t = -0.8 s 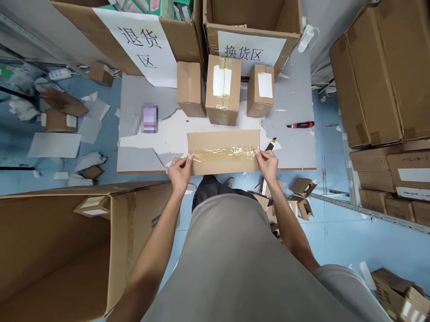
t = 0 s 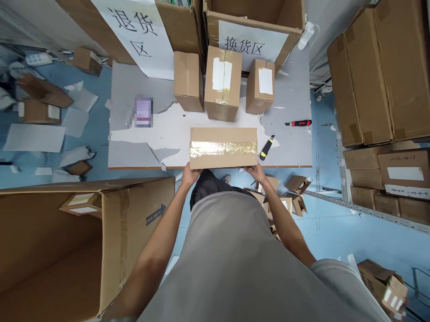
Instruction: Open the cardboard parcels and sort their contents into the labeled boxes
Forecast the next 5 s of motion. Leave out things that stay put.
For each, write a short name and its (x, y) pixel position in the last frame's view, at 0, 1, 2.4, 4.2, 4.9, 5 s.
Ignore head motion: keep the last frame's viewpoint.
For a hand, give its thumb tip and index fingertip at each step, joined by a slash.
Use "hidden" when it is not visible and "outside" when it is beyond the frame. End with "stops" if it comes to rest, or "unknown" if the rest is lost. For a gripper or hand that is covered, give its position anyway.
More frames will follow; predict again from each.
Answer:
long taped cardboard parcel: (223, 148) (221, 147) (239, 140) (193, 146) (218, 149) (216, 148)
left hand: (202, 168)/(199, 162) (196, 171)/(194, 168) (265, 167)/(256, 142) (151, 159)/(154, 159) (187, 148)/(189, 147) (183, 148)/(186, 146)
right hand: (243, 165)/(245, 157) (248, 169)/(245, 165) (275, 147)/(274, 157) unknown

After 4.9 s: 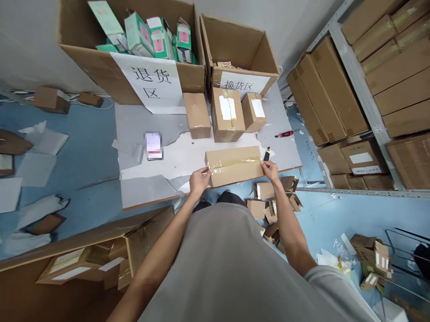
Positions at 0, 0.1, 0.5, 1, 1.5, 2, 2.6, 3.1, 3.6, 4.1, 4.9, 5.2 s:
long taped cardboard parcel: (234, 165) (233, 165) (224, 167) (227, 167) (227, 166) (226, 164) (226, 164) (226, 161) (231, 159) stops
yellow and black utility knife: (267, 155) (267, 155) (267, 155) (267, 155) (267, 155) (267, 155) (267, 155) (267, 153) (266, 144) (226, 155) (214, 156) (213, 155)
small plain cardboard parcel: (198, 115) (198, 115) (198, 115) (198, 115) (198, 115) (195, 112) (221, 109) stops
medium taped parcel with white label: (228, 115) (228, 115) (228, 115) (228, 115) (228, 115) (228, 115) (245, 108) stops
small parcel with white label: (254, 112) (254, 112) (254, 112) (254, 112) (254, 112) (253, 109) (263, 108) stops
left hand: (211, 170)/(210, 169) (209, 170)/(208, 168) (201, 191)/(199, 185) (203, 188)/(200, 184) (203, 166)/(200, 169) (198, 118)/(186, 120) (227, 114)/(217, 118) (210, 138)/(193, 138) (216, 159)/(209, 153) (212, 165)/(211, 155) stops
right hand: (259, 158)/(259, 164) (260, 159)/(259, 164) (250, 179)/(251, 185) (253, 177)/(252, 180) (256, 160)/(253, 163) (256, 117)/(259, 118) (263, 116)/(260, 118) (262, 157)/(268, 155) (265, 151)/(263, 149) (229, 157)/(227, 155) (224, 157)/(220, 155) (223, 155)/(219, 156)

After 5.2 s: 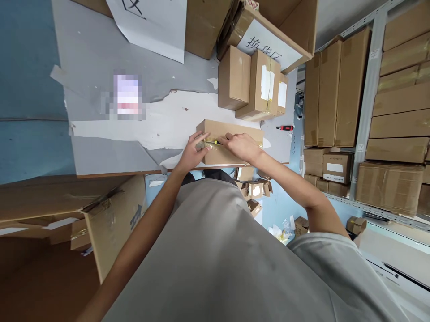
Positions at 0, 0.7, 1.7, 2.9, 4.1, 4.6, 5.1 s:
long taped cardboard parcel: (230, 143) (226, 144) (220, 146) (254, 143) (266, 144) stops
yellow and black utility knife: (218, 141) (260, 144) (273, 151) (293, 145) (263, 157) (260, 153) (260, 161)
left hand: (212, 147)/(209, 133) (211, 141)/(203, 131) (207, 133)/(194, 131) unknown
right hand: (228, 143)/(220, 140) (266, 144)/(258, 147) (269, 152)/(264, 150) (288, 146)/(283, 147) (265, 172)/(262, 153) (268, 173)/(261, 153) (269, 178)/(261, 161)

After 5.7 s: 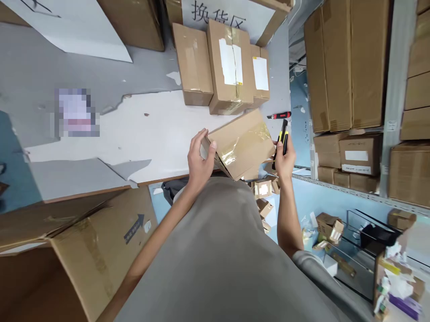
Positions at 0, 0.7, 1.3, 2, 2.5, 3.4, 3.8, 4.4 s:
long taped cardboard parcel: (241, 145) (193, 147) (192, 143) (190, 145) (193, 148) (189, 147) (190, 146) (198, 147)
yellow and black utility knife: (282, 142) (234, 147) (232, 149) (231, 151) (231, 156) (228, 156) (231, 160) (250, 144)
left hand: (215, 142)/(208, 128) (177, 137)/(144, 108) (223, 141)/(223, 134) (221, 143)/(224, 135) (222, 144)/(223, 135) (222, 145)/(225, 136) (222, 145)/(225, 135) (189, 147)/(163, 120)
right hand: (276, 142)/(280, 131) (236, 155)/(235, 136) (235, 157)/(233, 140) (239, 170)/(234, 149) (240, 181)/(233, 155) (233, 181)/(229, 156) (234, 181)/(234, 156) (249, 142)/(243, 147)

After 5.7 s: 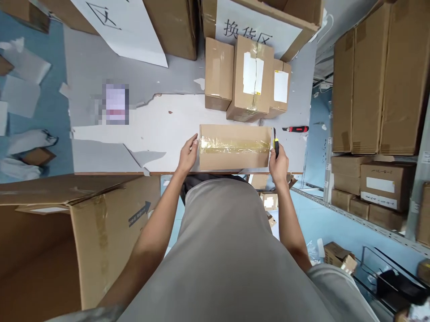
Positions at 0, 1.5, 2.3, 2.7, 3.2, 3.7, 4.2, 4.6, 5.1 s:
yellow and black utility knife: (276, 147) (216, 148) (214, 150) (214, 148) (213, 146) (244, 147) (255, 148) (280, 151) (283, 153)
left hand: (197, 139)/(199, 134) (206, 150)/(204, 137) (206, 151)/(204, 137) (206, 150)/(205, 137) (206, 150)/(204, 137) (206, 149)/(203, 137) (229, 147)/(221, 130) stops
right hand: (274, 150)/(273, 142) (230, 153)/(216, 145) (234, 154)/(212, 146) (230, 154)/(213, 145) (229, 151)/(213, 143) (256, 149)/(247, 148) (265, 151)/(253, 148) (291, 155)/(277, 151) (292, 153)/(279, 150)

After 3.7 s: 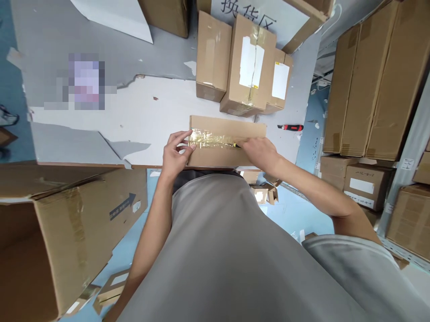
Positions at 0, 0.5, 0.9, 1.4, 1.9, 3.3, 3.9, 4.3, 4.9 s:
long taped cardboard parcel: (226, 142) (230, 144) (236, 145) (234, 146) (219, 145) (157, 134) (178, 145) (178, 145) (174, 145)
yellow and black utility knife: (236, 145) (248, 147) (274, 152) (276, 153) (271, 155) (206, 168) (226, 160) (143, 159) (141, 165)
left hand: (196, 145)/(193, 131) (221, 144)/(213, 125) (225, 143)/(215, 125) (223, 143)/(214, 125) (199, 140)/(193, 119) (103, 93)/(126, 88) (147, 122)/(151, 111) (148, 124)/(152, 112) (144, 127)/(148, 116)
right hand: (250, 148)/(240, 146) (259, 151)/(247, 146) (284, 156)/(270, 151) (285, 154)/(272, 150) (278, 156)/(264, 149) (205, 159)/(208, 159) (210, 166)/(220, 152) (138, 170)/(151, 141) (137, 182)/(150, 152)

